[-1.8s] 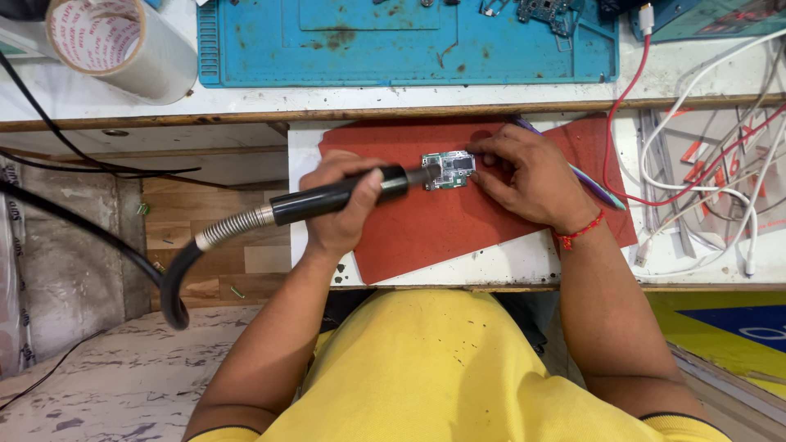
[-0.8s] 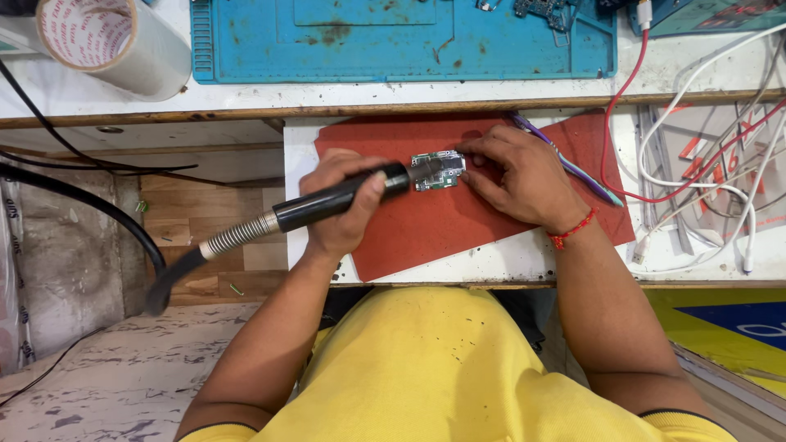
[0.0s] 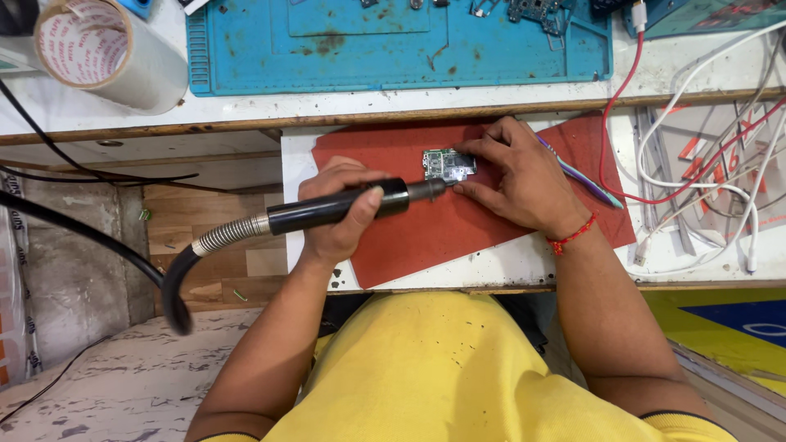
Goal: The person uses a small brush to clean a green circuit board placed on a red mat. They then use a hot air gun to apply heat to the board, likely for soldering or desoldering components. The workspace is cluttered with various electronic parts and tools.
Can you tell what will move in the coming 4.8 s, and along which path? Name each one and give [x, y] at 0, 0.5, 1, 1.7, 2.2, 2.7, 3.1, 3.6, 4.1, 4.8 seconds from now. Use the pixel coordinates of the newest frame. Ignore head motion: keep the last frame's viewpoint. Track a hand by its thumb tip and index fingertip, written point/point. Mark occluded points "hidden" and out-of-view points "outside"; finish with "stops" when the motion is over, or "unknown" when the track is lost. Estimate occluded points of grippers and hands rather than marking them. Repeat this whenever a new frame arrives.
small green circuit board: [448, 166] [449, 167] [447, 163] [437, 167] stops
right hand: [460, 191]/[462, 150] [468, 185]/[462, 147] [458, 184]/[462, 144] [471, 175]/[462, 148] [463, 176]/[459, 148] stops

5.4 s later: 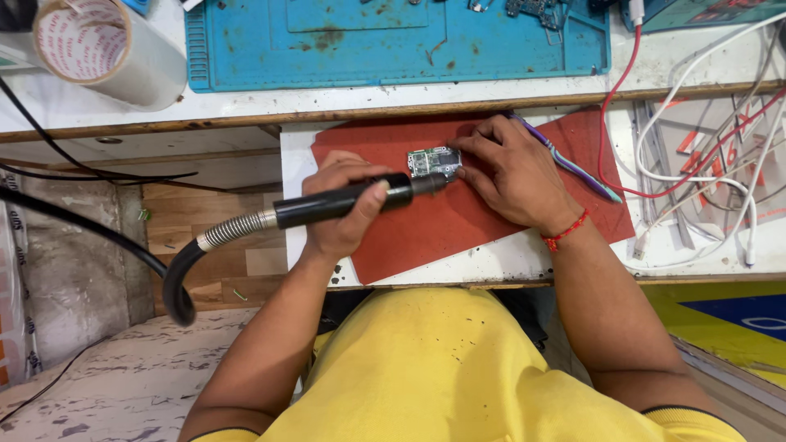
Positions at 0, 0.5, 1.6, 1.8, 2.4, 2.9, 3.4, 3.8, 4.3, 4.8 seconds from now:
black hot air gun: [339, 203] [343, 208] [342, 206] [330, 198] [329, 197] [329, 201] [336, 206] [325, 194] [327, 199] [316, 210]
small green circuit board: [434, 163] [434, 160] [432, 162] [435, 163] [444, 165] stops
left hand: [384, 182]/[382, 167] [387, 187]/[385, 167] [390, 192]/[386, 171] [380, 184]/[380, 168] [373, 177]/[372, 164] [379, 184]/[379, 171] [381, 187]/[381, 171] [370, 176]/[369, 163] [375, 180]/[374, 167] [361, 194]/[366, 179]

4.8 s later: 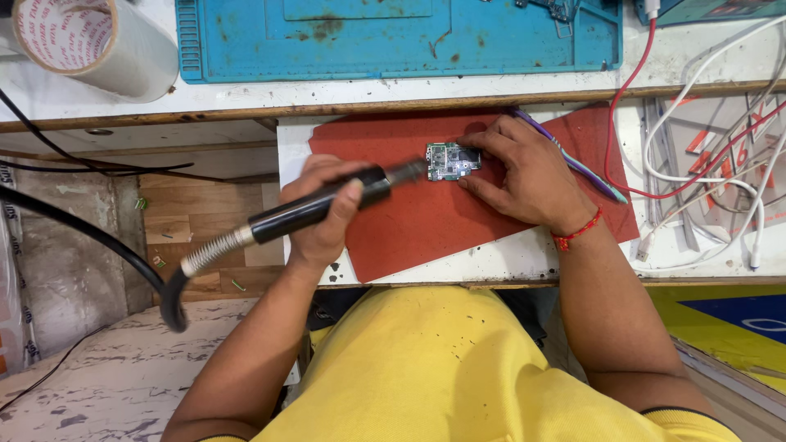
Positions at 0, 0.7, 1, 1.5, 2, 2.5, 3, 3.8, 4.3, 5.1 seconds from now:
black hot air gun: [316, 207] [325, 213] [325, 208] [329, 199] [332, 202] [334, 206] [338, 213] [330, 199] [329, 200] [333, 213]
small green circuit board: [452, 161] [442, 164] [441, 165] [435, 170] [433, 170] [432, 170] [437, 163] [440, 164] [448, 160] [450, 155]
left hand: [362, 192]/[367, 175] [375, 193]/[376, 179] [372, 188]/[371, 173] [377, 188]/[378, 171] [381, 189]/[383, 174] [384, 189]/[381, 169] [386, 195]/[387, 177] [375, 182]/[373, 164] [378, 190]/[383, 177] [379, 195]/[383, 178]

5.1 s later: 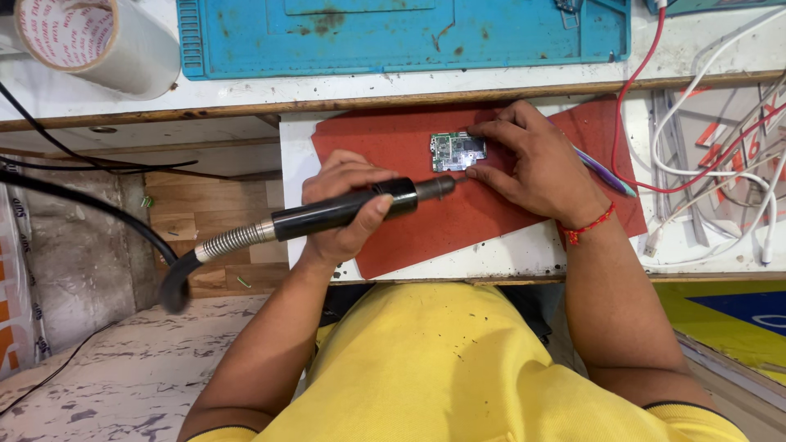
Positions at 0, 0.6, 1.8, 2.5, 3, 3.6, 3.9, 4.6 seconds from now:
black hot air gun: [339, 210] [324, 195] [323, 210] [343, 206] [338, 208] [332, 195] [345, 208] [336, 205]
small green circuit board: [457, 151] [459, 153] [446, 164] [442, 172] [440, 170] [441, 167] [440, 164] [456, 159]
left hand: [385, 191]/[389, 174] [369, 177]/[370, 162] [369, 187]/[370, 172] [390, 187]/[385, 166] [385, 186]/[386, 168] [384, 181]/[381, 161] [394, 188]/[391, 171] [383, 183]/[383, 166]
right hand: [475, 175]/[475, 131] [483, 172]/[479, 131] [474, 169]/[466, 139] [470, 178]/[465, 146] [470, 177]/[463, 146] [470, 173]/[468, 144] [470, 172]/[468, 143] [484, 166]/[481, 134]

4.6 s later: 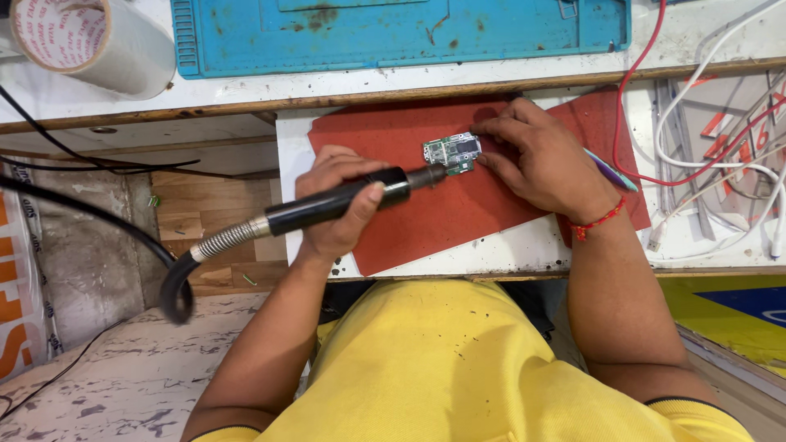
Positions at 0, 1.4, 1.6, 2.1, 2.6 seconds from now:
right hand: [481, 161]/[477, 128] [470, 179]/[468, 133] stops

